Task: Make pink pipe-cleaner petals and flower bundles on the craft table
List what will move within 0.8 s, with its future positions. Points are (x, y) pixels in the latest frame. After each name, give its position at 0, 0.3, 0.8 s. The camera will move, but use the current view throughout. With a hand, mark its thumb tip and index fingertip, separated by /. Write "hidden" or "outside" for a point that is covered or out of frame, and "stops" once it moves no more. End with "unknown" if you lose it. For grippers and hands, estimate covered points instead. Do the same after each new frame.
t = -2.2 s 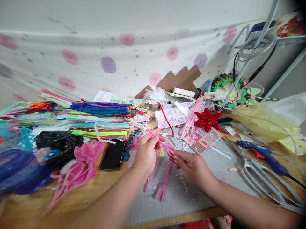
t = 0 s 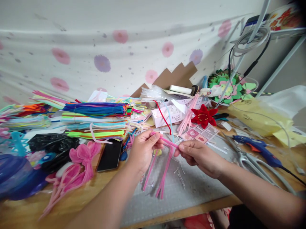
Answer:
pink pipe-cleaner bunch: (167, 142) (170, 138) (184, 169)
left hand: (161, 134)/(161, 138) (157, 132)/(157, 134) (189, 178)/(188, 173)
right hand: (178, 145)/(176, 156) (184, 141)/(185, 151) (189, 169)/(194, 181)

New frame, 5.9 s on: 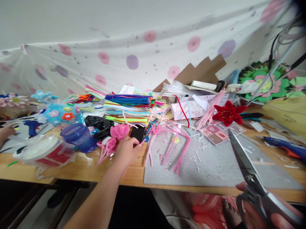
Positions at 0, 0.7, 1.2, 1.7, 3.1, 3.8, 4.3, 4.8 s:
large silver scissors: hidden hidden (258, 143) (232, 124) (219, 132) (223, 129) (225, 133) (231, 141)
pink pipe-cleaner bunch: (141, 144) (134, 156) stops
pink pipe-cleaner bunch: (169, 151) (172, 145) (180, 139) (198, 161) (201, 168) (200, 167) (188, 164) (200, 180)
left hand: (138, 145)/(137, 146) (169, 153)/(169, 153) (177, 157)/(175, 161) (199, 170)/(194, 174) (205, 183)/(197, 187) (200, 187)/(196, 194) (191, 188)/(189, 197) (201, 212)/(203, 225)

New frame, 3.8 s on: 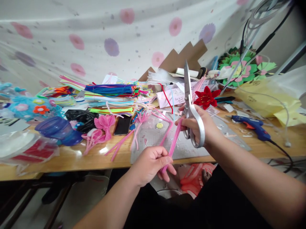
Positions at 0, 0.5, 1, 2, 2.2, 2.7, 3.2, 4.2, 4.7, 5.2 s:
large silver scissors: (190, 109) (192, 113) (192, 117) (190, 125) (196, 116) (198, 110) (198, 111) (187, 119) (193, 119) (196, 121)
pink pipe-cleaner bunch: (174, 144) (164, 143) (170, 152) (175, 159) (169, 152) (171, 149) (173, 147) (161, 170) (163, 169) (167, 167)
left hand: (172, 158)/(168, 164) (165, 160)/(163, 167) (169, 174)/(170, 183) (167, 180)/(170, 191) (166, 173)/(167, 181) (170, 168)/(168, 176) (166, 166)/(161, 175) (169, 136)/(174, 147) (172, 138)/(172, 146) (171, 142)/(173, 154)
right hand: (178, 120)/(181, 110) (178, 122)/(179, 112) (180, 123)/(174, 121) (185, 135)/(173, 128) (178, 131)/(178, 117) (175, 126)/(181, 114) (182, 127)/(187, 113) (173, 136)/(178, 123) (174, 132)/(180, 121) (178, 134)/(179, 122)

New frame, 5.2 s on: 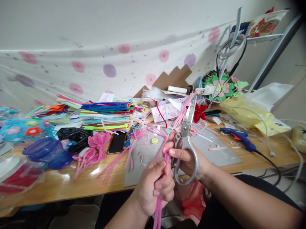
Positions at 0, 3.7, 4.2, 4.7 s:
large silver scissors: (185, 139) (205, 142) (202, 144) (179, 118)
pink pipe-cleaner bunch: (162, 188) (132, 142) (118, 159) hidden
left hand: (165, 161)/(167, 173) (136, 150)/(137, 152) (154, 147)/(156, 149) (158, 154)/(156, 159)
right hand: (170, 153)/(171, 140) (203, 148)/(192, 144) (195, 145)/(190, 144) (166, 130)/(170, 119)

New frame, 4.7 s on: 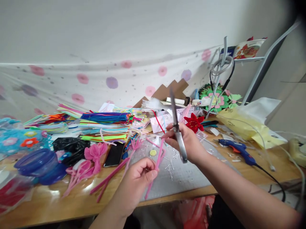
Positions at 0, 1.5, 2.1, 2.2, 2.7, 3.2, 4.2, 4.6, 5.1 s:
large silver scissors: (177, 130) (178, 131) (183, 136) (184, 137) (187, 139) (191, 142) (177, 187) (179, 188) (178, 196)
pink pipe-cleaner bunch: (157, 163) (166, 172) (170, 164) (169, 166) (167, 168) (171, 170) (142, 157) (145, 156) (148, 166)
left hand: (157, 168)/(154, 173) (169, 171)/(167, 176) (167, 175)/(164, 184) (166, 176)/(163, 185) (164, 180)/(163, 190) (167, 183)/(165, 193) (139, 168)/(139, 179) (140, 168)/(139, 178) (140, 180)/(139, 189)
right hand: (165, 142)/(168, 131) (164, 148)/(167, 137) (173, 150)/(175, 140) (172, 149)/(175, 140) (174, 155)/(172, 141) (178, 156)/(175, 141) (192, 202)/(164, 191) (192, 190)/(165, 199) (179, 208)/(170, 212)

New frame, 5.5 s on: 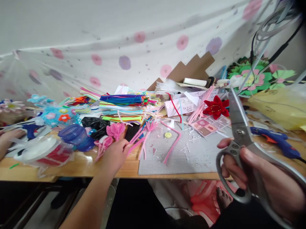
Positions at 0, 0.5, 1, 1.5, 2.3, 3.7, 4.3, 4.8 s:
large silver scissors: (245, 145) (235, 143) (230, 118) (212, 108) (217, 107) (226, 122) (230, 121) (233, 118)
pink pipe-cleaner bunch: (134, 141) (133, 147) hidden hidden hidden hidden hidden hidden
pink pipe-cleaner bunch: (173, 145) (177, 139) (182, 127) (197, 130) (201, 150) (204, 139) (210, 146) (183, 139)
left hand: (129, 145)/(129, 147) (169, 146)/(168, 146) (171, 138)/(171, 143) (184, 146)/(185, 150) (190, 146)/(190, 150) (188, 148)/(187, 160) (192, 151)/(190, 163) (172, 148)/(173, 156)
right hand: (241, 151)/(220, 145) (225, 148)/(214, 142) (206, 130)/(210, 118) (191, 127)/(197, 114) (191, 120)/(201, 112) (204, 127)/(204, 118) (211, 132)/(203, 121) (211, 136)/(203, 124)

